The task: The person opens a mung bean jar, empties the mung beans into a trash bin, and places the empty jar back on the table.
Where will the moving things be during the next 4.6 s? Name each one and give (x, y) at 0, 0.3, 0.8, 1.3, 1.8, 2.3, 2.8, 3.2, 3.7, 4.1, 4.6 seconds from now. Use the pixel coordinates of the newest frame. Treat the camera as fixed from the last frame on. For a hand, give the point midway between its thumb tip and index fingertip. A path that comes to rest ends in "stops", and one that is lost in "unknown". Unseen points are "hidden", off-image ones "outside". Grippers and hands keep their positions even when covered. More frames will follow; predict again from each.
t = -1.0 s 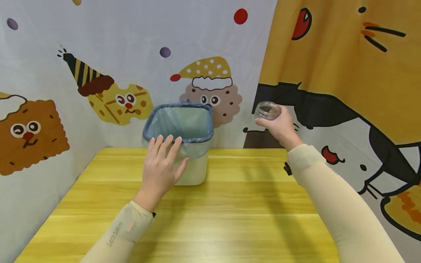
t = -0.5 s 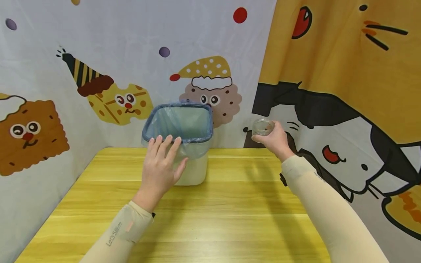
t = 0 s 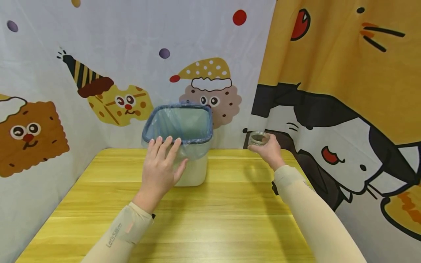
small clear empty jar: (259, 141) (255, 148) (246, 158) (243, 162) (241, 163) (241, 164) (238, 164) (237, 163) (235, 161) stops
left hand: (183, 150) (183, 150) (183, 150) (185, 155) (204, 199) (210, 219) (212, 222) (215, 226) (213, 228) stops
right hand: (260, 141) (255, 147) (247, 156) (244, 161) (243, 162) (243, 164) (239, 164) (238, 162) (236, 161) (235, 161) (242, 165)

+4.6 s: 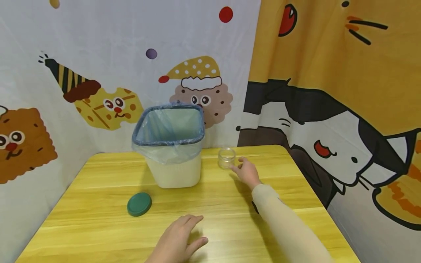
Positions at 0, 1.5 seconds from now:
left hand: (206, 230) (190, 227)
right hand: (237, 164) (266, 197)

